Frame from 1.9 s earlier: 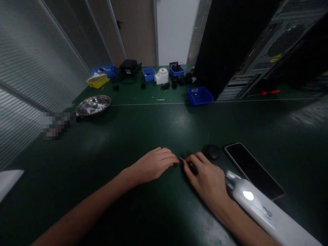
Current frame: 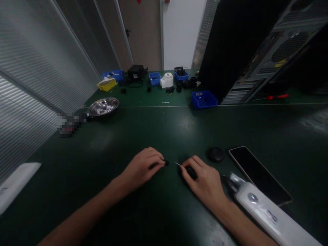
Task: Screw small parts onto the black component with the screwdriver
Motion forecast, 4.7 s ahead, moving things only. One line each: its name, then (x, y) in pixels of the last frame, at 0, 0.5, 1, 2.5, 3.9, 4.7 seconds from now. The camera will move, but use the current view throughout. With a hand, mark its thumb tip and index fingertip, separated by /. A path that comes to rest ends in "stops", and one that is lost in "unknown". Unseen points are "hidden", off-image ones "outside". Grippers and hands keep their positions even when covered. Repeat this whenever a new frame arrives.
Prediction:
small black component: (166, 163) (172, 166) (171, 170) (178, 166) (77, 142) (77, 143)
left hand: (162, 165)/(165, 165) (170, 169)/(176, 164) (171, 173)/(177, 171) (175, 171)/(182, 167) (75, 144)/(75, 141) (75, 145)/(75, 142)

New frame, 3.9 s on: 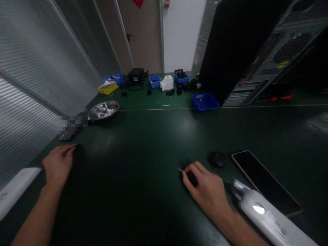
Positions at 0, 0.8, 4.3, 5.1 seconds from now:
small black component: (77, 146) (78, 147) hidden (162, 177)

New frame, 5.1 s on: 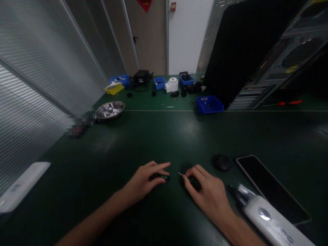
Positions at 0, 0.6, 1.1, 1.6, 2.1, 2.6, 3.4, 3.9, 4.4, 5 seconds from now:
small black-handled screwdriver: (192, 180) (189, 183) (190, 182) (189, 187) (193, 182) (195, 179) stops
small black component: (165, 178) (170, 178) (170, 177) (174, 182) (178, 178) (179, 179) (94, 141) stops
left hand: (160, 177)/(165, 160) (172, 182)/(178, 176) (171, 180)/(177, 176) (173, 184)/(181, 182) (172, 184)/(185, 173) (175, 186)/(184, 180) (94, 143)/(93, 139) (93, 142)/(93, 139) (95, 144)/(94, 139) (92, 141)/(92, 139)
right hand: (186, 177)/(186, 179) (184, 180)/(185, 183) (185, 180)/(186, 183) (183, 184)/(183, 185) (187, 178)/(187, 180) (191, 175)/(191, 177) stops

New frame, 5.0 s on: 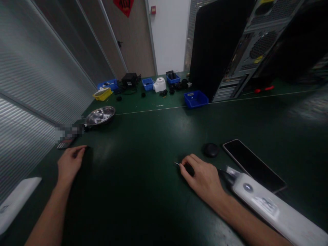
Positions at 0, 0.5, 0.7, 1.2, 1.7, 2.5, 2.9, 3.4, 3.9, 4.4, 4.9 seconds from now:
small black component: (87, 148) (87, 148) (86, 148) (154, 164) (171, 168) (166, 170) (166, 170) (167, 170) (170, 171) stops
left hand: (84, 149)/(84, 147) (86, 149)/(84, 147) (86, 149)/(83, 147) (149, 164)/(151, 161) (168, 167)/(174, 166) (168, 174)/(175, 159) (168, 175)/(176, 161) (168, 175)/(177, 162) (170, 176)/(179, 164) stops
right hand: (182, 165)/(183, 167) (183, 165)/(183, 167) (183, 165)/(183, 167) (182, 165)/(183, 167) (182, 166)/(184, 169) (183, 168)/(184, 172) (182, 168)/(183, 172) (182, 168)/(182, 172) stops

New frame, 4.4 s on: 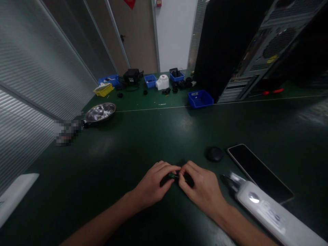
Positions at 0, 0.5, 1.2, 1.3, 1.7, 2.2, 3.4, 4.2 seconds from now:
small black-handled screwdriver: (187, 178) (187, 178) (187, 179) (187, 179) (188, 179) (188, 175) (192, 173) (191, 174)
small black component: (172, 176) (172, 176) (171, 176) (171, 175) (171, 173) (166, 169) (146, 155) (71, 149)
left hand: (173, 181)/(182, 170) (173, 181)/(183, 170) (173, 181)/(183, 170) (173, 180)/(183, 170) (173, 177)/(180, 170) (169, 170)/(172, 169) (141, 159)/(145, 153) (70, 151)/(67, 148)
right hand: (181, 174)/(183, 179) (181, 175)/(182, 179) (182, 174)/(183, 179) (182, 174)/(183, 179) (182, 174)/(182, 178) (183, 171)/(183, 174) (186, 168)/(186, 172) (185, 168)/(185, 173)

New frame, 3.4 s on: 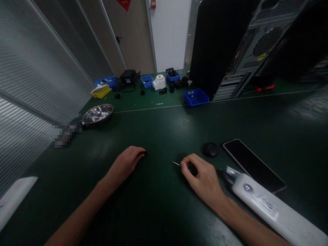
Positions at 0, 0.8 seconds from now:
small black component: (145, 153) (70, 151)
left hand: (140, 157)/(144, 152) (69, 153)/(65, 150)

